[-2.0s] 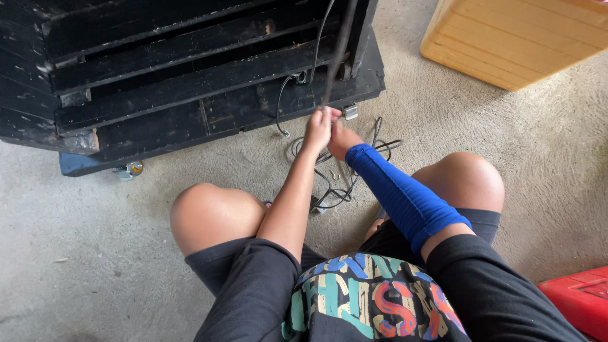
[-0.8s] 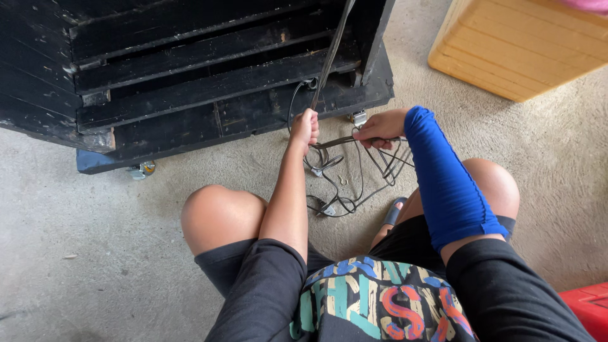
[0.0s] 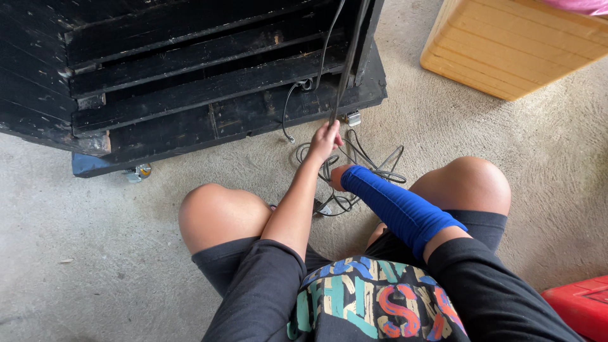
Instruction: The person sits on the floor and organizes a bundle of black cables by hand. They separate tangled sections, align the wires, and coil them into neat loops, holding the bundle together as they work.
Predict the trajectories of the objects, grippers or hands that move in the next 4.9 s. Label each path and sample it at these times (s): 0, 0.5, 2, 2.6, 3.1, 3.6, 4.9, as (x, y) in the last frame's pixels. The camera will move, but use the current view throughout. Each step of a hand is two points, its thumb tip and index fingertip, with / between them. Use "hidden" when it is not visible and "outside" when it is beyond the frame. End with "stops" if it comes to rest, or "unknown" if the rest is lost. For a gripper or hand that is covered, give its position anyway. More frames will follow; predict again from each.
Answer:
bundle of black cables: (336, 147) (352, 139) (334, 141) (333, 144) (329, 147) (322, 141) (327, 147)
left hand: (338, 121)/(339, 135) (364, 133)/(356, 150) (336, 148)/(333, 154) (334, 147)/(327, 161) (327, 159)/(312, 162) (309, 131)/(310, 158) (320, 137)/(330, 148)
right hand: (325, 186)/(336, 184) (316, 190)/(321, 193) (358, 126)/(365, 121) (364, 136)/(373, 134) (364, 141)/(375, 141) (359, 132)/(367, 127) (314, 172)/(324, 174)

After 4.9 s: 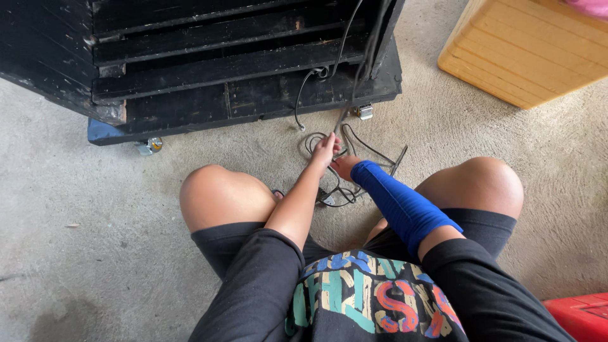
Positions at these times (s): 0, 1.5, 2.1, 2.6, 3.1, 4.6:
bundle of black cables: (340, 138) (353, 124) (341, 148) (346, 133) (366, 129) (372, 117)
left hand: (335, 127)/(343, 138) (362, 86)/(359, 93) (342, 116)/(340, 125) (352, 140)/(337, 154) (362, 142)/(343, 154) (350, 139)/(342, 139)
right hand: (325, 163)/(335, 165) (355, 133)/(358, 139) (359, 153)/(369, 150) (354, 122)/(364, 122) (398, 116)/(418, 109) (418, 71)/(409, 87)

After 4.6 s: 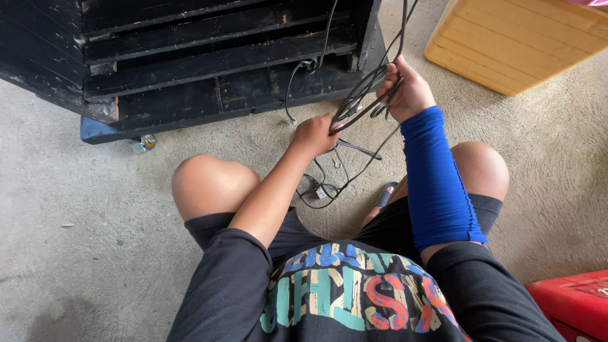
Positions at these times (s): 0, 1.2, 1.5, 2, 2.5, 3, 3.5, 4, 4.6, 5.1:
bundle of black cables: (359, 103) (337, 80) (321, 82) (321, 109) (340, 127) (348, 86) (328, 81) (324, 84) (327, 125) (317, 116)
left hand: (339, 127)/(331, 127) (272, 80)/(295, 85) (249, 89)/(271, 90) (275, 93)/(277, 101) (345, 145)/(334, 148) (362, 41)/(347, 15) outside outside (333, 53)/(335, 66) (310, 33)/(315, 60)
right hand: (402, 55)/(394, 71) (405, 65)/(401, 83) (381, 81)/(373, 96) (381, 98)/(380, 102) (347, 78)/(366, 77) (336, 92)/(338, 97) (321, 96)/(327, 104) (324, 100)/(323, 115) (326, 102)/(322, 131) (321, 110)/(320, 136)

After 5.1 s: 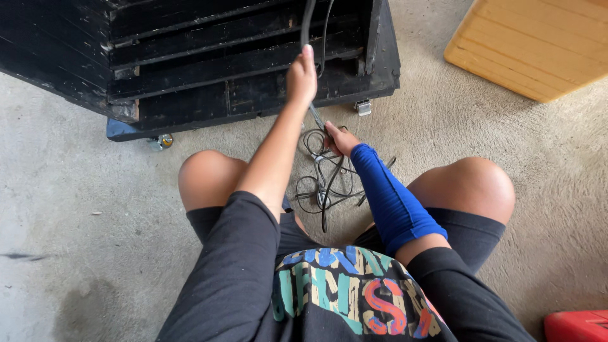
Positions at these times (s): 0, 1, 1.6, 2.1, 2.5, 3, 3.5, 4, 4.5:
bundle of black cables: (319, 122) (310, 111) (310, 107) (317, 104) (317, 103) (316, 114) (327, 115) (348, 86) (339, 116)
left hand: (309, 39)/(317, 65) (302, 90)/(304, 92) (301, 85)/(306, 87) (311, 105)/(311, 100) (313, 105)/(315, 100) (314, 108)/(312, 109) (336, 112)/(329, 119) (336, 53)/(334, 51) (346, 87)/(345, 105)
right hand: (325, 115)/(324, 141) (315, 118)/(312, 124) (316, 115)/(313, 119) (317, 109)/(318, 114) (319, 108)/(318, 113) (318, 121)/(318, 126) (343, 92)/(350, 69) (348, 65)/(344, 81) (327, 121)/(328, 115)

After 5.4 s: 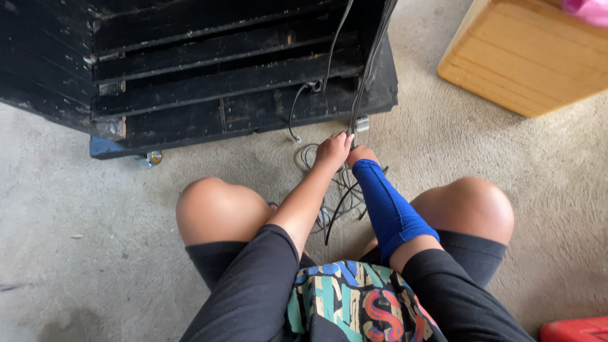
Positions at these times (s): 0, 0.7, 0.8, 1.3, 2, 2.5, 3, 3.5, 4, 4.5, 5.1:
bundle of black cables: (351, 141) (355, 111) (353, 116) (336, 151) (343, 134) (348, 131) (341, 124) (361, 117) (358, 134) (357, 109) (366, 120)
left hand: (353, 132)/(345, 139) (361, 87)/(354, 96) (361, 91)/(354, 99) (329, 107)/(332, 120) (313, 109)/(308, 122) (338, 155)/(317, 133) (328, 133)/(298, 105) (354, 137)/(354, 145) (344, 150)/(333, 157) (343, 131)/(339, 142) (362, 153)/(353, 133)
right hand: (349, 150)/(354, 153) (353, 106)/(349, 110) (349, 109)/(345, 113) (340, 160)/(346, 164) (422, 109)/(425, 108) (407, 82)/(409, 83) (374, 64)/(396, 80) (421, 27)/(442, 44) (398, 81)/(425, 84) (406, 71)/(409, 94) (430, 47)/(423, 63)

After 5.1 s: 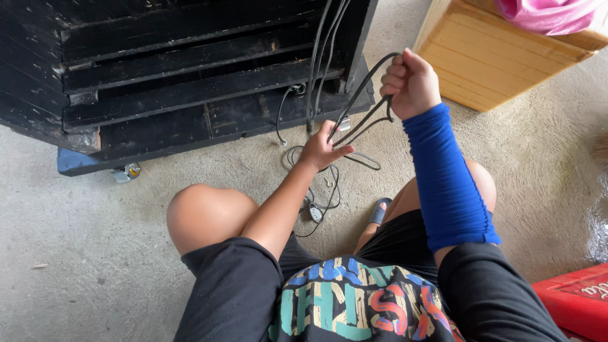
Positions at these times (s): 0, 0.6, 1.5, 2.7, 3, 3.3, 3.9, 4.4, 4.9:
bundle of black cables: (353, 116) (360, 118) (354, 119) (347, 110) (360, 107) (373, 97) (324, 87) (318, 110) (312, 117)
left hand: (352, 147)/(339, 132) (354, 148)/(342, 142) (342, 92)/(358, 99) (358, 115)/(356, 116) (361, 127)/(343, 139) (350, 118)/(339, 137) (313, 82)/(309, 107) (301, 125)/(281, 136) (266, 130)/(257, 122)
right hand: (407, 47)/(402, 61) (413, 51)/(403, 67) (365, 69)/(369, 89) (369, 59)/(359, 76) (420, 22)/(403, 38) outside/(443, 12) (292, 161)/(299, 169) (341, 134)/(349, 130) (358, 132)/(369, 131)

